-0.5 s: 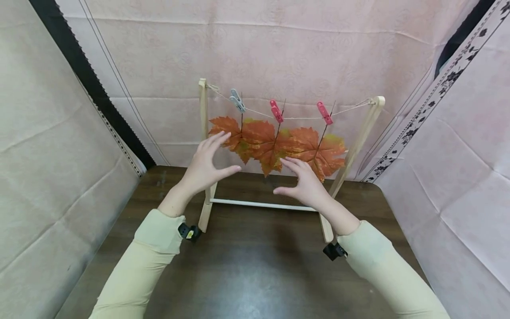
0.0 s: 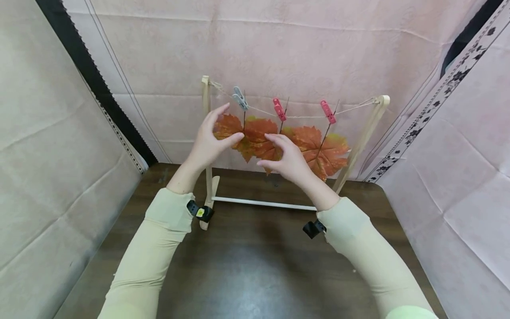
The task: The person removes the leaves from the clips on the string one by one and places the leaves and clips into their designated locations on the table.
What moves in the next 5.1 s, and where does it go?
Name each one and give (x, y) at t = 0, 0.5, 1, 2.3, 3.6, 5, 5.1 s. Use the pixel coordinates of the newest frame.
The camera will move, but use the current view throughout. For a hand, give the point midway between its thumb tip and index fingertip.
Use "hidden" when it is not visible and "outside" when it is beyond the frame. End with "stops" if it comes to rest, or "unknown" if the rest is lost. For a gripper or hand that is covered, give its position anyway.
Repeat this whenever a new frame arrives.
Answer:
pale blue clothespin: (240, 97) (240, 97) (240, 97) (239, 105) (235, 103) (216, 159) (214, 167)
orange maple leaf: (233, 131) (233, 131) (233, 131) (235, 148) (236, 155) (265, 220) (273, 226)
left hand: (235, 119) (235, 101) (236, 89) (235, 96) (227, 98) (208, 154) (206, 160)
right hand: (259, 148) (246, 128) (243, 116) (237, 126) (241, 140) (266, 196) (272, 201)

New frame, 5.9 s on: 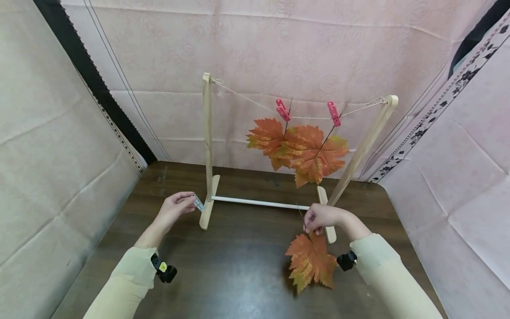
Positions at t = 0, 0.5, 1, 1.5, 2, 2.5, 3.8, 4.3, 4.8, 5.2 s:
pale blue clothespin: (198, 203) (194, 217) (190, 232) (190, 236) stops
orange maple leaf: (311, 261) (318, 267) (324, 272) stops
left hand: (192, 195) (188, 208) (184, 224) (182, 230) (189, 206) (214, 171) (265, 106) (275, 99) (282, 102) (282, 106)
right hand: (306, 232) (312, 239) (311, 243) (311, 241) (308, 220) (303, 190) (299, 128) (290, 124) (282, 124) (281, 128)

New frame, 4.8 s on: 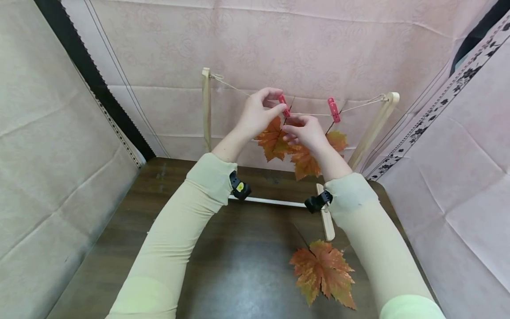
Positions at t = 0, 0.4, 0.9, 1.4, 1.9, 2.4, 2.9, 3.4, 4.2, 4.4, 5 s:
red clothespin: (284, 105) (283, 109) (283, 110) (282, 104) (272, 92) (259, 104) (235, 127) (217, 155) (194, 190) (187, 199) (173, 225)
orange maple leaf: (274, 141) (272, 147) (271, 151) (270, 153) (265, 157) (263, 169) (263, 176) (270, 180) (298, 214) (306, 223) (325, 249)
left hand: (282, 99) (282, 103) (280, 103) (277, 97) (264, 86) (251, 99) (228, 122) (208, 149) (185, 182) (179, 190) (167, 218)
right hand: (282, 121) (281, 125) (281, 127) (280, 129) (276, 133) (271, 145) (273, 152) (280, 161) (301, 187) (305, 196) (315, 220)

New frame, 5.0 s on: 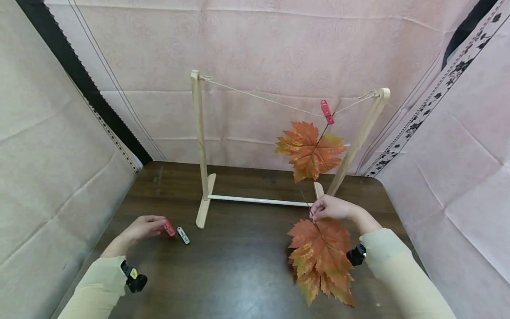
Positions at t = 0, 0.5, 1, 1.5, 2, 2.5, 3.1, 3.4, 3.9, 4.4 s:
orange maple leaf: (320, 248) (326, 259) (328, 263) stops
left hand: (163, 221) (167, 228) (169, 230) (166, 217) (179, 190) (192, 170) (218, 152) (234, 141) (272, 127) (310, 100)
right hand: (311, 219) (318, 232) (322, 232) (324, 224) (327, 210) (328, 190) (337, 162) (337, 151) (335, 135) (328, 131)

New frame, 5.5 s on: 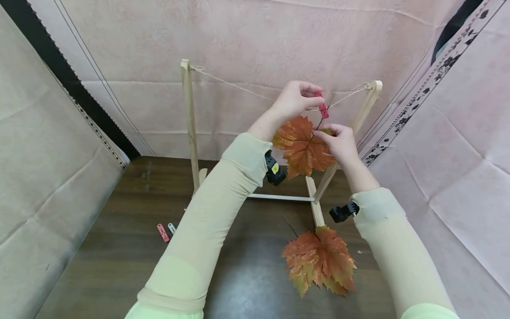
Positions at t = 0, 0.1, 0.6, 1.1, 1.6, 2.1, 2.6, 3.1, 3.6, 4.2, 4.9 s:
red clothespin: (322, 106) (323, 106) (324, 101) (313, 82) (293, 93) (277, 117) (245, 137) (211, 162) (188, 186) (178, 202) (178, 209)
orange maple leaf: (304, 146) (304, 146) (304, 146) (303, 148) (300, 155) (299, 161) (304, 173) (313, 197) (321, 212) (332, 231) (346, 253)
left hand: (322, 96) (323, 96) (319, 89) (303, 72) (285, 83) (271, 107) (238, 129) (203, 155) (181, 178) (170, 194) (171, 202)
right hand: (311, 130) (312, 130) (313, 130) (311, 131) (307, 136) (308, 144) (313, 153) (314, 175) (319, 190) (327, 210) (337, 228)

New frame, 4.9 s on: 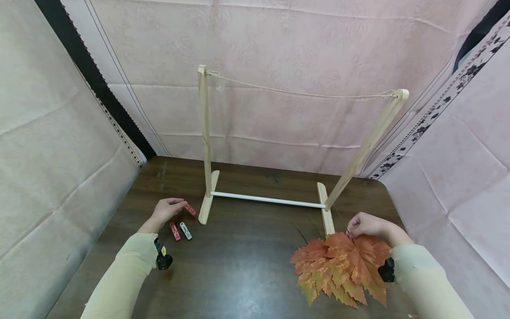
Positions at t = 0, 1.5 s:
right hand: (348, 237) (346, 221)

